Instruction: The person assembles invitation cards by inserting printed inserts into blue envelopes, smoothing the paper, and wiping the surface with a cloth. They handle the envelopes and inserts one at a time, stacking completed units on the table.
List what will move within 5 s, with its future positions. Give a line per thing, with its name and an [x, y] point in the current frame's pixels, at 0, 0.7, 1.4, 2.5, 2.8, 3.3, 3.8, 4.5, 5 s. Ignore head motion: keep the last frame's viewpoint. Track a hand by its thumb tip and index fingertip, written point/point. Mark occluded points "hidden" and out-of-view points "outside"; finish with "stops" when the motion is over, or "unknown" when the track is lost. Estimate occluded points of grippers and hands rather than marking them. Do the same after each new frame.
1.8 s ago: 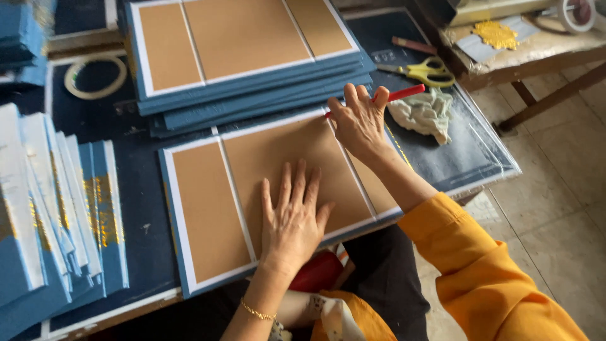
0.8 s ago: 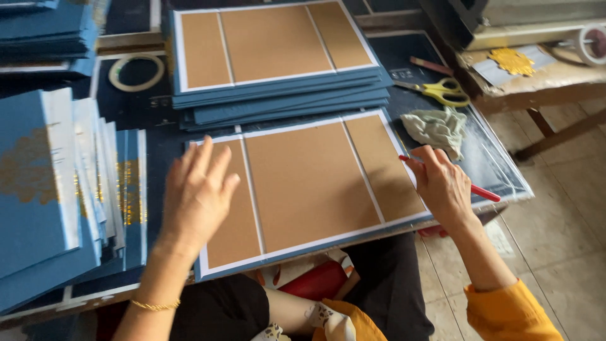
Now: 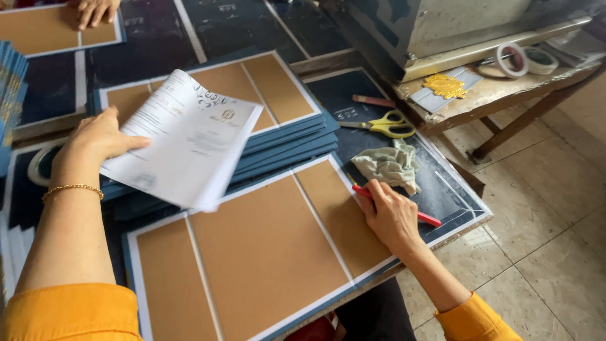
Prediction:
red pen-like creasing tool: [396, 206] [342, 259] hidden [412, 234] [414, 232] [411, 233] [408, 237] [421, 260] [420, 262]
white printed invitation insert: [185, 142] [207, 212] [353, 254] [262, 256] [262, 257] [263, 260] [258, 258] [248, 262] [254, 257]
left hand: [149, 143]/[112, 111] [196, 321]/[173, 297] [257, 310]/[244, 313] outside outside outside/[129, 325] outside/[124, 325] [354, 188]/[337, 160] [360, 189]/[339, 162]
right hand: [362, 195]/[370, 192] [314, 268]/[325, 277] [338, 244]/[348, 249] [399, 248]/[402, 254] [400, 249]/[402, 252] [397, 247]/[420, 253] [398, 251]/[413, 256] [389, 247]/[401, 246] [395, 253]/[402, 247]

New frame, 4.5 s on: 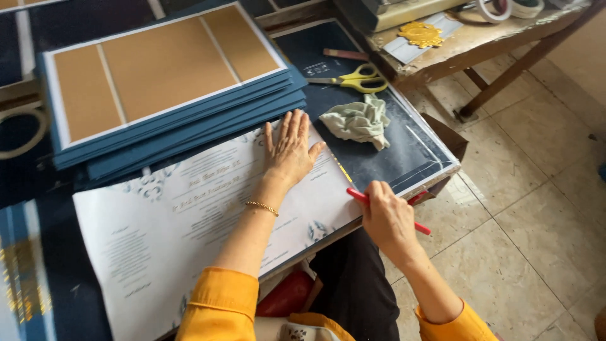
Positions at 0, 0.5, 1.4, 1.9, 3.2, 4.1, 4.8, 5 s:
red pen-like creasing tool: [388, 211] [387, 213] [296, 223] [237, 283] [252, 326] [201, 210] [289, 185] [341, 245]
white printed invitation insert: [220, 223] [223, 216] [235, 208] [232, 219] [234, 210] [229, 216] [237, 210] [239, 210]
blue trifold cover with brown inside: hidden hidden [186, 235] [167, 263] [191, 224] [147, 253] [213, 218] [222, 214]
left hand: [323, 144]/[305, 118] [326, 144]/[306, 119] [151, 209]/[123, 192] [154, 206]/[119, 191] [181, 262]/[148, 232] [174, 267]/[147, 240] [209, 262]/[184, 229] [200, 268]/[178, 236]
right hand: [358, 200]/[370, 199] [364, 205]/[370, 200] [297, 231]/[294, 215] [242, 294]/[234, 282] [237, 294]/[223, 270] [179, 187]/[175, 173] [268, 151]/[271, 149] [315, 217]/[313, 211]

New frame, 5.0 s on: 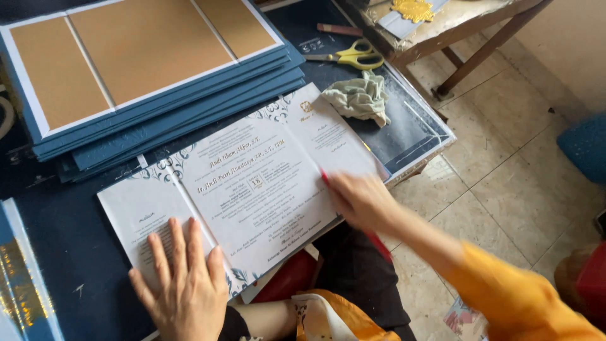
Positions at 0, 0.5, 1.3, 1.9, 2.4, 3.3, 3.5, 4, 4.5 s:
red pen-like creasing tool: [358, 218] [300, 142] [356, 210] [376, 159] [293, 159] [346, 94] [265, 181] [331, 120] [395, 195]
pale green wiping cloth: [358, 98] [358, 98] [358, 98] [358, 98] [358, 98] [352, 107] [268, 163] [343, 118] [385, 174]
white printed invitation insert: [254, 189] [249, 189] [254, 192] [252, 204] [249, 212] [250, 209] stops
blue trifold cover with brown inside: [254, 189] [249, 189] [254, 192] [252, 204] [249, 212] [250, 209] stops
left hand: [220, 251]/[193, 220] [294, 258]/[262, 214] [290, 260]/[265, 219] [289, 281]/[264, 238] [259, 253]/[226, 216] [257, 246]/[218, 211] [257, 245]/[219, 214] [251, 245]/[198, 219] [248, 245]/[203, 218]
right hand: [330, 192]/[327, 186] [276, 114]/[278, 116] [332, 185]/[339, 190] [380, 164]/[382, 163] [259, 126]/[257, 121] [338, 101]/[349, 102] [225, 186]/[224, 184] [296, 108]/[303, 104] [377, 188]/[370, 178]

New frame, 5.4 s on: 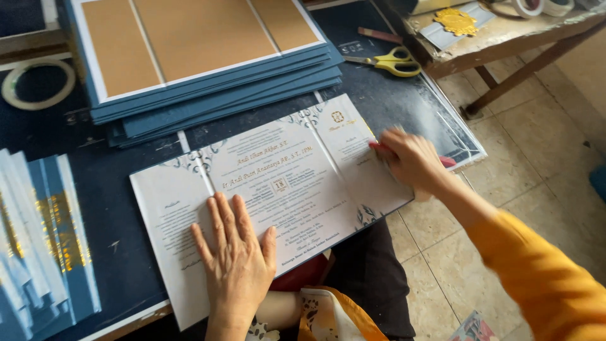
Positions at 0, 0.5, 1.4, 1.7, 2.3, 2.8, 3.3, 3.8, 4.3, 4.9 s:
red pen-like creasing tool: [412, 154] [243, 169] [186, 152] [204, 256] [362, 126] [284, 273] [309, 258] [251, 171] [377, 176] [216, 170]
pale green wiping cloth: [402, 156] [242, 158] [200, 142] [187, 236] [365, 134] [271, 253] [312, 230] [257, 157] [365, 187] [213, 178]
white printed invitation insert: [278, 193] [283, 207] [272, 200] [270, 198] [276, 198] [277, 195] [284, 188] [282, 189] [287, 188] [284, 181]
blue trifold cover with brown inside: [278, 193] [283, 207] [272, 200] [270, 198] [276, 198] [277, 195] [284, 188] [282, 189] [287, 188] [284, 181]
left hand: [273, 230]/[234, 195] [246, 259]/[213, 232] [195, 311]/[186, 299] [202, 315]/[189, 312] [198, 321]/[186, 311] [193, 260]/[176, 230] [212, 237]/[187, 208] [214, 240]/[190, 209] [214, 243]/[190, 211] [213, 242]/[173, 221]
right hand: [377, 145]/[394, 153] [213, 182]/[204, 169] [158, 168]/[142, 155] [179, 281]/[166, 281] [333, 115]/[340, 111] [258, 274]/[242, 259] [295, 267]/[276, 260] [208, 183]/[218, 172] [360, 176]/[346, 151] [181, 179]/[172, 162]

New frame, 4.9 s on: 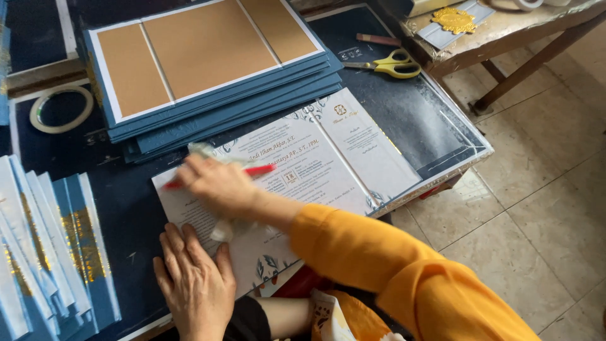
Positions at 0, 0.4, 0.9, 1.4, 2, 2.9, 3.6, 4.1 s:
red pen-like creasing tool: [223, 177] [367, 125] [418, 187] [279, 243] [226, 184] [282, 272] [386, 187] [411, 132]
pale green wiping cloth: [220, 185] [358, 127] [388, 176] [276, 226] [230, 173] [274, 243] [378, 239] [383, 177]
white printed invitation insert: [289, 185] [285, 184] [286, 184] [289, 183] [288, 183] [288, 186] [269, 224] [94, 248]
blue trifold cover with brown inside: [289, 185] [285, 184] [286, 184] [289, 183] [288, 183] [288, 186] [269, 224] [94, 248]
left hand: [223, 246]/[184, 228] [222, 243]/[185, 225] [222, 244]/[184, 224] [219, 245]/[185, 224] [218, 252]/[186, 224] [223, 247]/[194, 219] [241, 296]/[211, 272] [78, 204]/[84, 231]
right hand: [190, 188]/[181, 172] [329, 105]/[345, 109] [395, 175]/[394, 159] [274, 306]/[238, 235] [204, 191]/[190, 168] [246, 271]/[249, 268] [376, 193]/[385, 197] [381, 124]/[383, 110]

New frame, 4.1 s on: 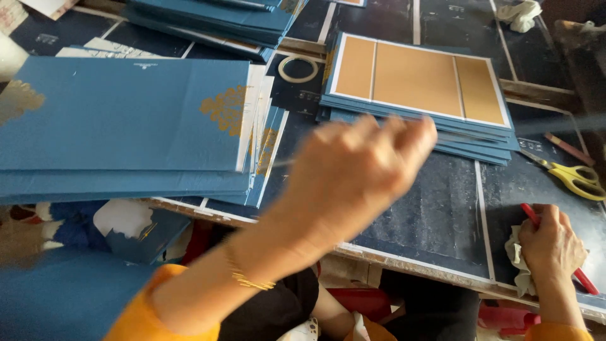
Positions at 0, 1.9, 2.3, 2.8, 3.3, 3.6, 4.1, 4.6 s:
red pen-like creasing tool: [561, 249] [571, 239] [577, 244] [519, 177] [354, 132] [523, 240] [416, 175] [384, 170]
pale green wiping cloth: [523, 258] [541, 225] stops
white printed invitation insert: [426, 139] [236, 107] [236, 107] [121, 114] [198, 153] [379, 207] [383, 204] [378, 202]
blue trifold cover with brown inside: [426, 139] [236, 107] [236, 107] [121, 114] [198, 153] [379, 207] [383, 204] [378, 202]
blue trifold cover with brown inside: [417, 79] hidden [432, 166] [397, 149] stops
right hand: [529, 221]/[539, 211] [533, 202]/[566, 199] [552, 214]/[559, 217] [491, 156]/[491, 153] [325, 150]/[324, 144] [493, 223]/[501, 228] [402, 170]/[394, 159] [375, 166]/[364, 146]

